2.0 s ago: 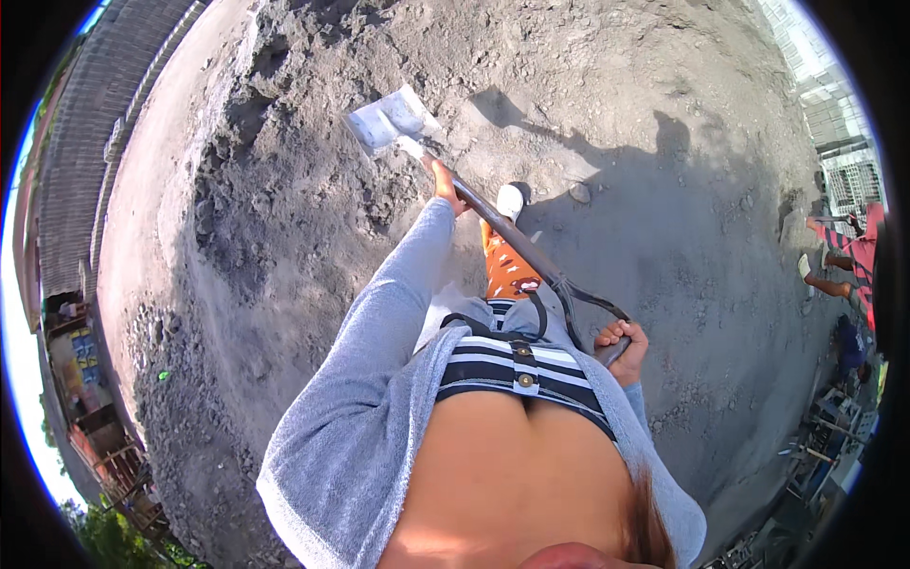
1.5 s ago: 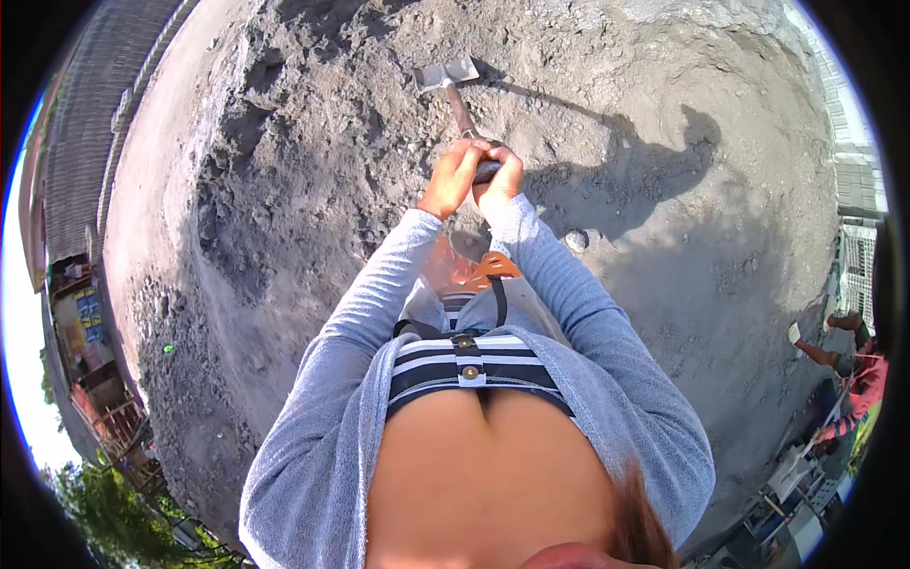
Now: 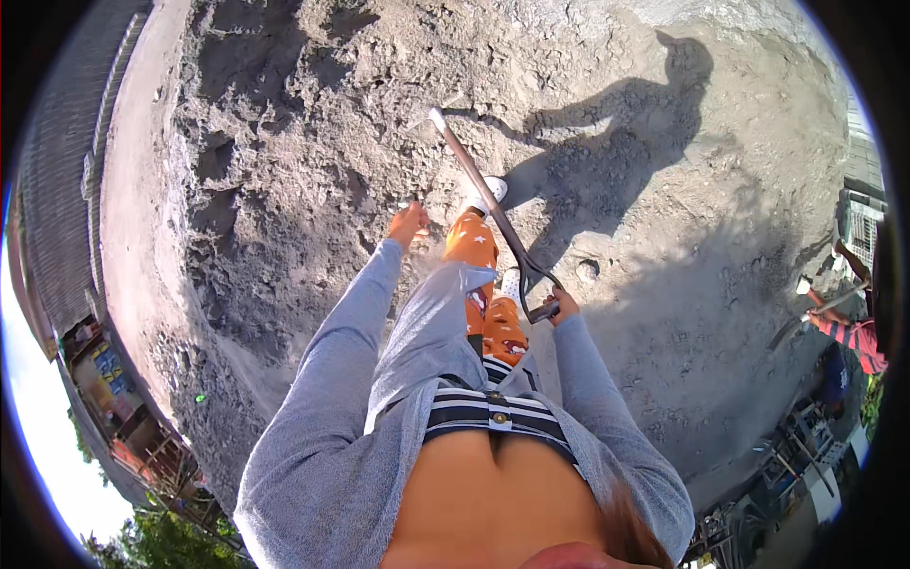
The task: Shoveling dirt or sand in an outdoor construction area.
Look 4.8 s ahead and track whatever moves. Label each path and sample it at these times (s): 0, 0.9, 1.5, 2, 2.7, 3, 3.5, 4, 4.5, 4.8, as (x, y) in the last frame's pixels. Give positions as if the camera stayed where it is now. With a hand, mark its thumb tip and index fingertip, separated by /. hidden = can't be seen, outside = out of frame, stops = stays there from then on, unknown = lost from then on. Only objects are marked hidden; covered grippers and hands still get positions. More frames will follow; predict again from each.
metal shovel with D-handle: (481, 185) (475, 226) (524, 349) (566, 454) (576, 518) (580, 530) (502, 505) (467, 490) (452, 432) (405, 381)
left hand: (420, 204)/(429, 213) (432, 170)/(456, 179) (519, 230)/(520, 247) (595, 377)/(582, 377) (616, 516)/(612, 509) (619, 534)/(614, 523) (502, 466)/(508, 470) (436, 439)/(453, 440) (398, 368)/(426, 350) (365, 349)/(388, 321)
right hand: (554, 289)/(554, 291) (550, 363)/(556, 367) (553, 461)/(551, 461) (556, 525)/(553, 525) (493, 513)/(493, 512) (500, 518)/(497, 519) (504, 537)/(504, 537) (539, 542)/(542, 544) (525, 508)/(532, 498) (481, 441)/(485, 432)

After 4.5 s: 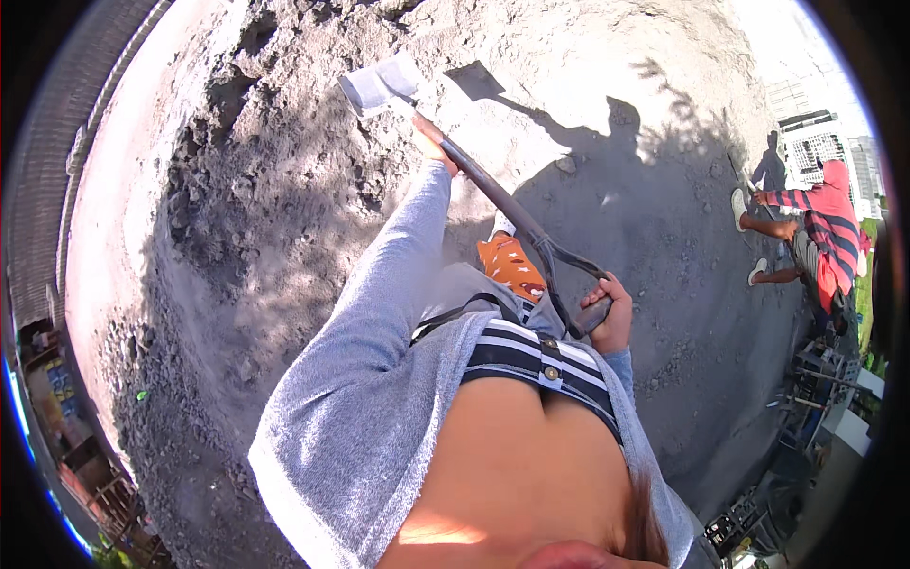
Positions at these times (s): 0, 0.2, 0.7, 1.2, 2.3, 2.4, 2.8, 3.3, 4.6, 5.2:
metal shovel with D-handle: (476, 175) (432, 86) (389, 8) (365, 10) (386, 83) (430, 86) (430, 110) (505, 177) (652, 463) (538, 446)
left hand: (411, 128)/(438, 126) (394, 74)/(410, 82) (416, 18)/(418, 27) (336, 28)/(343, 41) (334, 94)/(345, 107) (391, 90)/(418, 91) (396, 97)/(399, 98) (460, 114)/(464, 120) (677, 458)/(661, 466) (541, 408)/(544, 417)
right hand: (603, 281)/(603, 272) (520, 119)/(522, 118) (433, 11)/(448, 15) (361, 23)/(369, 22) (487, 95)/(496, 97) (512, 94)/(525, 98) (521, 146)/(529, 148) (611, 284)/(614, 286) (521, 473)/(519, 467) (502, 525)/(502, 522)

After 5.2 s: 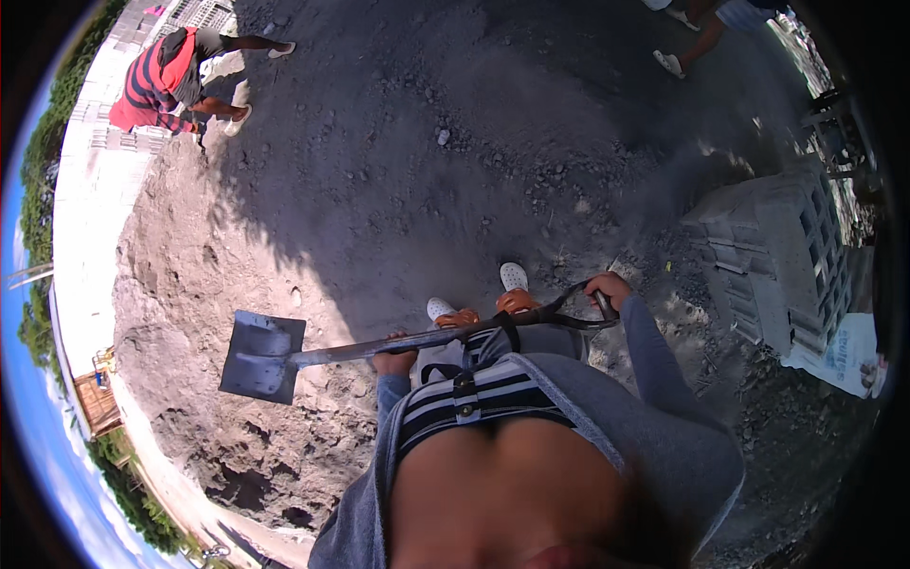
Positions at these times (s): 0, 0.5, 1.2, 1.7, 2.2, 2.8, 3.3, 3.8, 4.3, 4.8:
metal shovel with D-handle: (398, 344) (402, 416) (322, 460) (260, 460) (245, 480) (258, 469) (295, 434) (293, 453) (299, 439) (292, 398)
left hand: (380, 340)/(385, 335) (407, 428)/(410, 428) (343, 470)/(336, 462) (264, 462)/(271, 451) (247, 478)/(250, 472) (242, 452)/(247, 450) (306, 461)/(311, 451) (313, 464)/(306, 457) (314, 441)/(313, 439) (289, 401)/(285, 402)
right hand: (586, 288)/(585, 287) (404, 288)/(400, 277) (294, 376)/(298, 374) (258, 446)/(260, 446) (251, 473)/(252, 475) (251, 440)/(255, 445) (275, 390)/(276, 387) (269, 434)/(268, 432) (278, 406)/(280, 404) (283, 372)/(291, 364)

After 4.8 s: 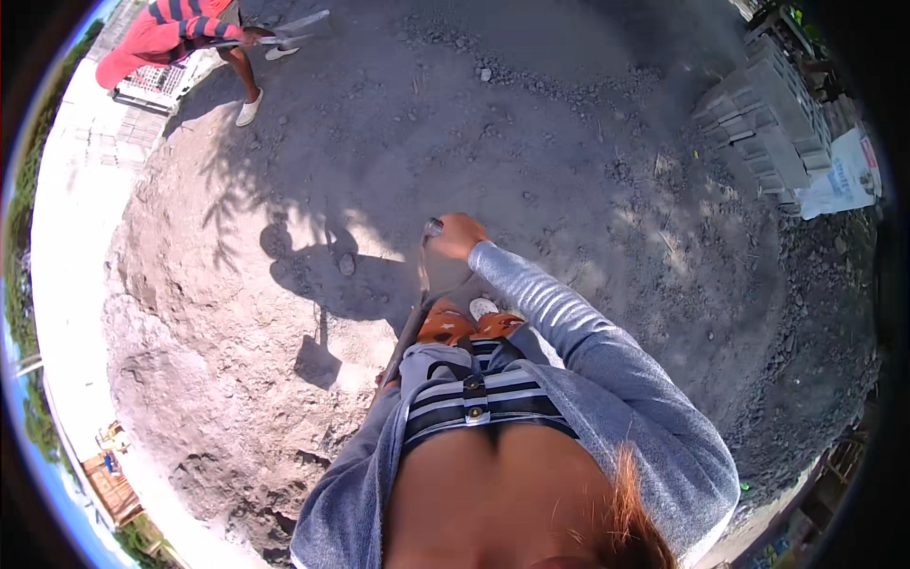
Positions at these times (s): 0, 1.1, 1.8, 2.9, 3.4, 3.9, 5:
metal shovel with D-handle: (408, 334) (535, 73) (546, 23) (500, 299) (382, 324) (378, 343) (558, 253)
left hand: (377, 371)/(373, 373) (499, 73)/(512, 76) (532, 10)/(551, 21) (486, 358)/(480, 340) (328, 473)/(328, 445) (303, 532)/(358, 538) (638, 467)/(603, 462)
right hand: (434, 241)/(441, 234) (659, 125)/(661, 128) (666, 109)/(667, 112) (508, 171)/(512, 163) (381, 319)/(386, 315) (381, 321)/(389, 318) (574, 241)/(577, 244)

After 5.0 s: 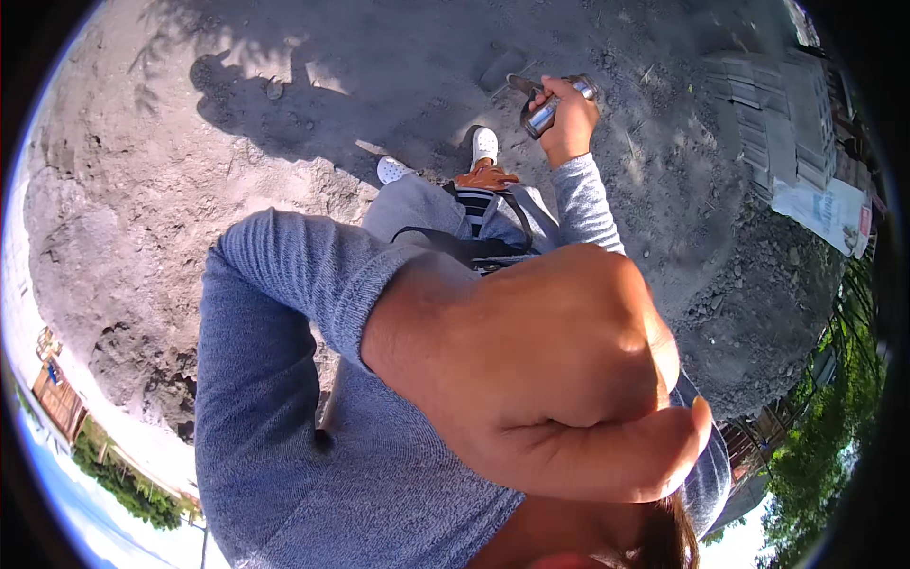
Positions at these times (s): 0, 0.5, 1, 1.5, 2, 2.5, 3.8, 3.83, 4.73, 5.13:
metal shovel with D-handle: (526, 87) (561, 87) (583, 86) (586, 78) (597, 86) hidden outside outside outside outside
left hand: (643, 450)/(577, 414) (826, 374)/(827, 343) (839, 337)/(817, 352) (828, 299)/(789, 354) (703, 52)/(625, 200) (680, 119)/(670, 103) unknown
right hand: (551, 80)/(555, 85) (597, 67)/(598, 74) (609, 76)/(608, 81) (611, 72)/(611, 78) (621, 77)/(619, 83) (607, 59)/(606, 61) outside outside (700, 27)/(697, 25) outside

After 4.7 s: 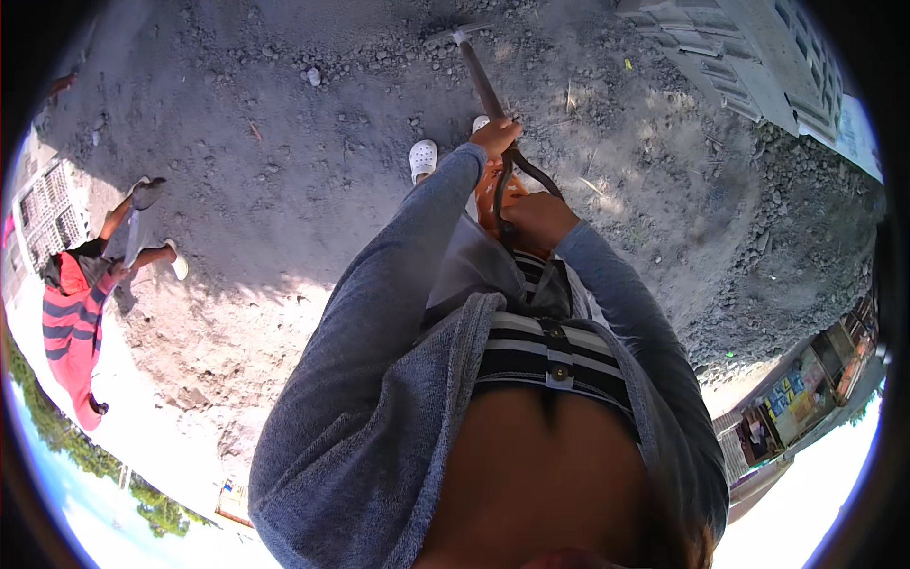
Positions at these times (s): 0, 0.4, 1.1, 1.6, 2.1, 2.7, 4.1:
metal shovel with D-handle: (492, 108) (441, 115) (342, 127) (393, 138) (435, 143) (432, 146) (438, 151)
left hand: (519, 130)/(514, 133) (469, 131)/(474, 138) (364, 127)/(364, 132) (452, 149)/(440, 149) (505, 161)/(510, 143) (476, 151)/(471, 154) (487, 139)/(485, 151)
right hand: (518, 237)/(517, 223) (472, 237)/(464, 225) (398, 199)/(395, 195) (458, 235)/(456, 228) (458, 269)/(451, 255) (445, 265)/(439, 247) (522, 206)/(523, 211)

